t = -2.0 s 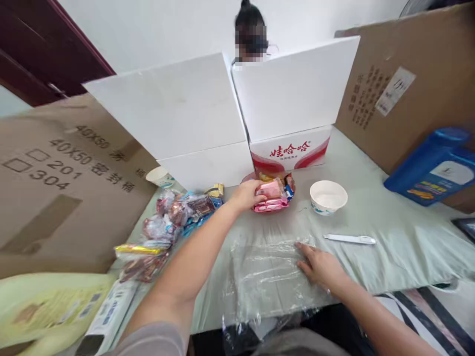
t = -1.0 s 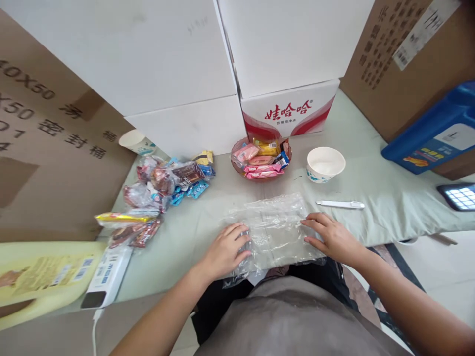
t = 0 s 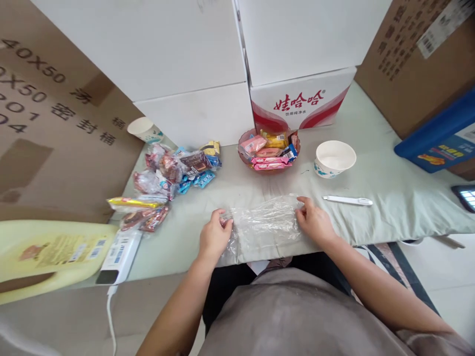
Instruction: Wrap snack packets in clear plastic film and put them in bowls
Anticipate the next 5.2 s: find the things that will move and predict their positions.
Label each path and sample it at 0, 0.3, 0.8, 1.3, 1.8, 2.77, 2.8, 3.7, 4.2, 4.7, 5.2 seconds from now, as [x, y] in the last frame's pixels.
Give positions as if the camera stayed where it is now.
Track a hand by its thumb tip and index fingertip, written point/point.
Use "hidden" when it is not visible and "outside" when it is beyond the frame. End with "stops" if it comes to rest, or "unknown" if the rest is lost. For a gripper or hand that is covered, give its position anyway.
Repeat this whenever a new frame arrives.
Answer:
clear plastic film sheet: [266, 225] [270, 226] [273, 221] [273, 224] [275, 214] [277, 221] [275, 222] [291, 215] [293, 213] [286, 221] [293, 228]
left hand: [229, 220]/[225, 213] [244, 222]/[244, 213] [279, 239]/[278, 214] [242, 252]/[247, 245] [236, 220]/[240, 218] [260, 232]/[258, 218] [264, 234]/[263, 221] [288, 254]/[297, 235] [288, 256]/[297, 238] [281, 212]/[288, 210] [288, 224]/[294, 219]
right hand: [299, 210]/[297, 199] [295, 209]/[295, 199] [282, 230]/[277, 211] [311, 246]/[304, 229] [318, 216]/[312, 215] [310, 250]/[306, 225] [312, 250]/[307, 229] [290, 200]/[285, 190] [296, 200]/[291, 191] [284, 245]/[283, 217] [303, 257]/[291, 253]

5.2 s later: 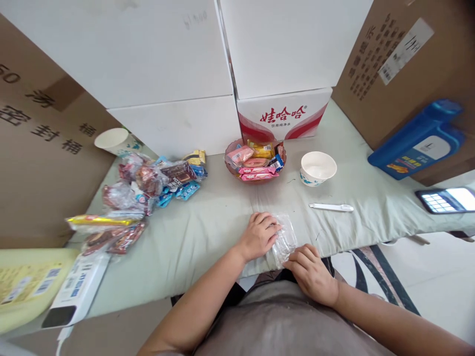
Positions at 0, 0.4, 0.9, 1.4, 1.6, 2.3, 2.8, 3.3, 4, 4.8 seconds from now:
clear plastic film sheet: [282, 238] [275, 227] [276, 225] [282, 218] [318, 157] [314, 167] stops
clear plastic film sheet: [149, 178] [149, 178] [149, 178] [149, 178] [149, 178] [149, 178] [173, 183] [256, 224] [256, 225] [252, 243]
red-brown snack packets: [149, 180] [149, 180] [149, 180] [149, 180] [149, 180] [149, 180] [170, 186] [254, 227] [257, 224] [253, 226]
white utility knife: [332, 207] [332, 207] [332, 207] [332, 207] [332, 207] [332, 207] [325, 208] [279, 224] [322, 214] [322, 214]
left hand: [277, 235]/[283, 228] [268, 231]/[275, 209] [274, 229]/[272, 231] [259, 225]/[268, 221] [265, 223]/[270, 224] [209, 200]/[204, 189] [173, 190]/[149, 180] [262, 236]/[246, 214] [218, 227]/[213, 227] [257, 284]/[261, 284]
right hand: [293, 268]/[281, 265] [280, 220]/[271, 217] [278, 214]/[276, 213] [291, 221]/[282, 223] [321, 165]/[314, 161] [321, 182]/[317, 176] [332, 216]/[326, 209] [294, 228]/[281, 222] [296, 218]/[290, 217] [289, 272]/[288, 277]

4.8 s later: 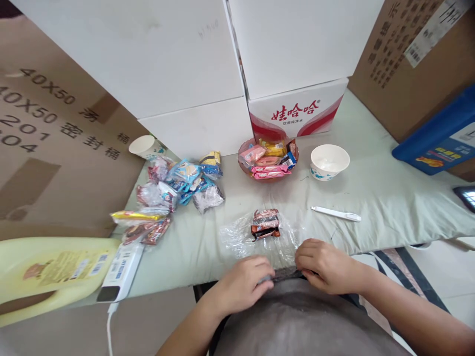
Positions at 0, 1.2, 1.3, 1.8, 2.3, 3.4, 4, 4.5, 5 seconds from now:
clear plastic film sheet: [266, 240] [262, 237] [262, 237] [272, 231] [276, 239] [278, 222] [269, 224] [269, 229] [268, 228]
red-brown snack packets: [266, 223] [268, 142] [270, 139] [265, 141] stops
left hand: [271, 279]/[275, 280] [269, 150]/[269, 132] [270, 145]/[267, 128] [243, 226]/[246, 220] [240, 262]/[243, 267] [275, 234]/[279, 217] [242, 235]/[238, 216] [230, 241]/[234, 242] [234, 222]/[230, 217]
right hand: [303, 270]/[302, 275] [286, 228]/[283, 217] [286, 228]/[283, 217] [308, 233]/[300, 224] [322, 253]/[313, 256] [315, 203]/[316, 201] [296, 251]/[294, 223] [314, 241]/[308, 239] [303, 219]/[303, 212]

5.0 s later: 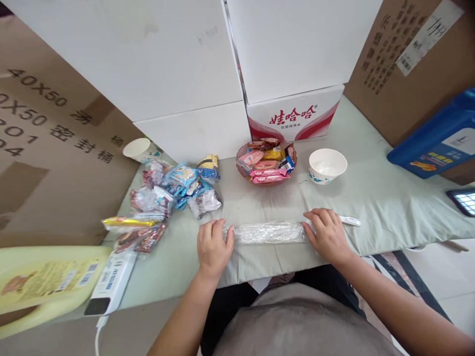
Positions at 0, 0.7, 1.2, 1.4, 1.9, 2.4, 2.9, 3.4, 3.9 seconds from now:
clear plastic film sheet: [267, 232] [279, 241] [301, 237] [300, 225] [293, 225] [295, 226] [299, 239] [299, 242] [292, 228]
left hand: [233, 227]/[228, 222] [289, 262]/[287, 245] [303, 281]/[306, 243] [300, 276]/[287, 228] [296, 245]/[300, 238] [289, 222]/[293, 214] [296, 235]/[300, 217] [297, 240]/[303, 221] [281, 225]/[291, 205]
right hand: [302, 223]/[302, 216] [325, 265]/[309, 254] [318, 259]/[306, 257] [301, 213]/[296, 207] [290, 210]/[292, 203] [294, 259]/[290, 230] [305, 268]/[299, 249] [306, 264]/[302, 264] [293, 216]/[292, 215]

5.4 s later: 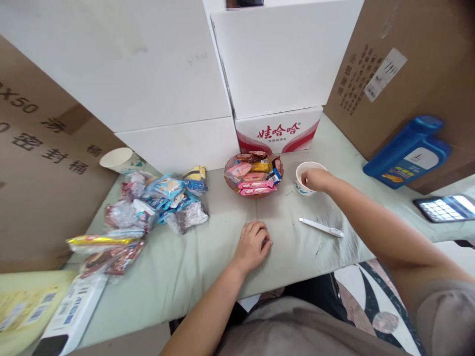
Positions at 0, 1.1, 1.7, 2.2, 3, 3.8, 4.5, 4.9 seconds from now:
clear plastic film sheet: [190, 216] [216, 219] [264, 240] [260, 242] [269, 246] [263, 255] [257, 238] [252, 261]
dark brown snack packets: [192, 216] [216, 218] [263, 240] [268, 242] [271, 245] [269, 259] [256, 256] [241, 232]
white utility knife: [321, 227] [311, 227] [300, 230] [324, 226] stops
left hand: [269, 241]/[269, 239] [216, 224]/[225, 220] [260, 241]/[255, 234] [235, 240]/[234, 230] [257, 252]/[262, 236] [262, 267]/[264, 253] [239, 263]/[253, 253] [239, 241]/[243, 222]
right hand: [310, 183]/[306, 182] [318, 231]/[312, 226] [310, 232]/[301, 230] [287, 241]/[290, 220] [283, 270]/[283, 272] [283, 264]/[277, 251] [281, 256]/[279, 234] [279, 247]/[273, 248]

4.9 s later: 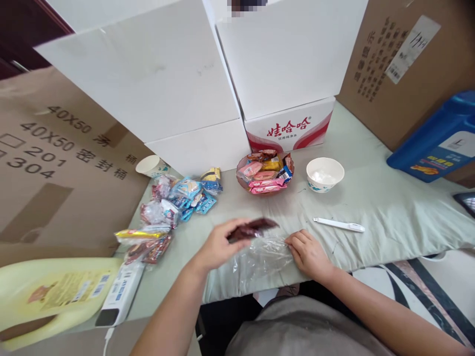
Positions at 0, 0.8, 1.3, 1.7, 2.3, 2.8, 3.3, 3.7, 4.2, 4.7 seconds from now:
clear plastic film sheet: [263, 257] [266, 240] [275, 260] [271, 258] [275, 252] [271, 242] [269, 241] [267, 247] [272, 248] [268, 239]
dark brown snack packets: [252, 229] [272, 171] stops
left hand: [250, 237]/[253, 220] [277, 250]/[281, 243] [286, 276]/[287, 235] [261, 245]/[261, 225] [239, 295]/[251, 292] [235, 236]/[231, 227] [271, 247]/[273, 233] [246, 262]/[237, 235] [233, 272]/[240, 271] [233, 235]/[230, 230]
right hand: [291, 245]/[285, 245] [299, 242]/[288, 234] [284, 247]/[278, 245] [277, 249]/[277, 221] [327, 280]/[312, 275] [305, 231]/[304, 218] [280, 250]/[274, 241] [293, 260]/[292, 227] [323, 263]/[316, 262] [304, 229]/[304, 222]

